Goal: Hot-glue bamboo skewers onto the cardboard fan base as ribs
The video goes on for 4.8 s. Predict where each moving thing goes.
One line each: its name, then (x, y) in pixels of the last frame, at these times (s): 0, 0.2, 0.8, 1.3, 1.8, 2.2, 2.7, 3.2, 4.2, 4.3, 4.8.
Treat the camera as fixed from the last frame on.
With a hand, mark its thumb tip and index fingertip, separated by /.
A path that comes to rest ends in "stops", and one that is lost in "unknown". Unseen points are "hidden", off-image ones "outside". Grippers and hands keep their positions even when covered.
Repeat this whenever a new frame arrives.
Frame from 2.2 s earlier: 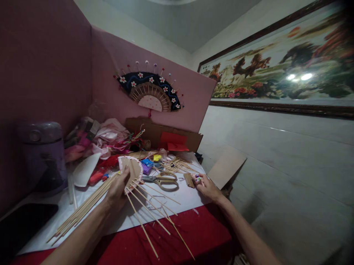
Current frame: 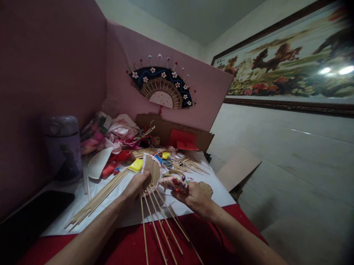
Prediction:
right hand: (173, 192)/(175, 197) (172, 193)/(173, 198) (173, 192)/(177, 198) (173, 192)/(176, 197) (173, 191)/(174, 196) (170, 192)/(170, 196) (172, 190)/(171, 193) (172, 191)/(172, 194) (172, 189)/(169, 190) (173, 188)/(169, 190) (172, 188)/(173, 194)

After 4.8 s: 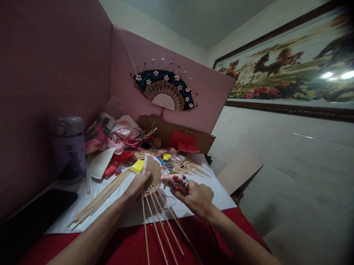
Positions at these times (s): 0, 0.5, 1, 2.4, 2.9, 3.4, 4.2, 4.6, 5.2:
semicircular cardboard fan base with ribs: (154, 171) (154, 171) (153, 171) (154, 174) (149, 173) (150, 176) (143, 164) (143, 168) (149, 170)
floral hot glue gun: (176, 181) (178, 179) (188, 167) (212, 193) stops
bamboo skewer: hidden hidden hidden hidden hidden (134, 158) (186, 176) (181, 185) (180, 183)
left hand: (154, 169)/(160, 174) (154, 169)/(160, 174) (153, 169)/(159, 174) (157, 170)/(162, 176) (142, 172)/(131, 176) (148, 171)/(153, 174) (141, 162)/(147, 165) (142, 164)/(149, 168) (148, 167)/(155, 174)
right hand: (174, 189)/(174, 195) (173, 186)/(176, 194) (184, 174)/(190, 187) (165, 169)/(165, 173) (70, 193)/(74, 197) (142, 156)/(136, 156) (186, 176)/(185, 174) (174, 185)/(175, 182) (174, 183)/(174, 183)

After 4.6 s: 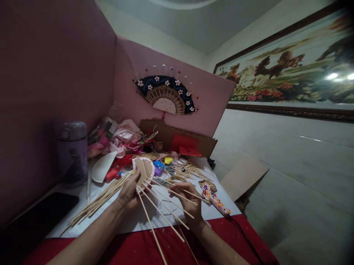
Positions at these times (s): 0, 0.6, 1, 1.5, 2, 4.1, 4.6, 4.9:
left hand: (142, 167)/(149, 172) (149, 170)/(156, 178) (149, 171)/(155, 177) (149, 170)/(157, 178) (147, 169)/(154, 176) (147, 170)/(153, 176) (150, 178)/(152, 180) (150, 181)/(152, 182)

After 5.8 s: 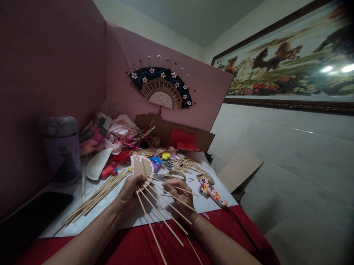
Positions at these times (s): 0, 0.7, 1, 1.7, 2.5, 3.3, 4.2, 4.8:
left hand: (146, 179)/(148, 180) (146, 179)/(148, 179) (146, 179)/(147, 179) (146, 179)/(148, 179) (147, 179)/(148, 180) (146, 179)/(148, 180) (144, 166)/(148, 170) (146, 175)/(148, 177)

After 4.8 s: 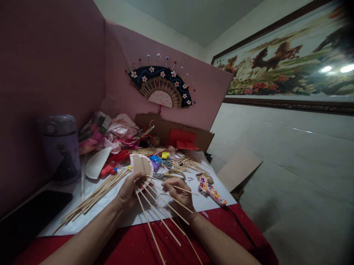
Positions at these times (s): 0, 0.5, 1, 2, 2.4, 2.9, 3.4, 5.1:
left hand: (145, 174)/(147, 176) (146, 173)/(147, 176) (146, 170)/(148, 172) (145, 169)/(148, 170) (144, 167)/(148, 169) (139, 165)/(146, 167) unknown
right hand: (167, 186)/(165, 187) (167, 186)/(165, 187) (167, 186)/(165, 187) (166, 186)/(165, 187) (167, 186)/(166, 187) (165, 187)/(167, 177) (170, 179)/(165, 180) unknown

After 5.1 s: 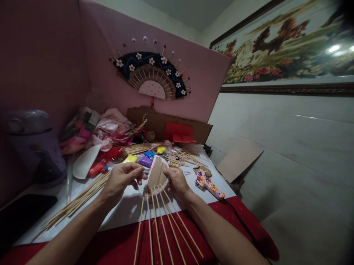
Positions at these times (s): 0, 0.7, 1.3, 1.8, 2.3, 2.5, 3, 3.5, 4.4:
semicircular cardboard fan base with ribs: hidden (160, 173) (174, 161) (174, 161) (155, 180) (152, 185) (148, 176) (147, 178) (126, 166)
bamboo skewer: hidden (186, 216) (194, 204) (195, 203) (186, 223) (185, 228) (183, 209) (179, 215) (162, 179)
left hand: (146, 169)/(143, 171) (143, 172)/(140, 176) (146, 179)/(144, 175) (150, 181)/(149, 182) (151, 173)/(154, 180) (156, 182)/(158, 184) (151, 175)/(154, 176) (152, 183)/(156, 177) (129, 162)/(132, 161)

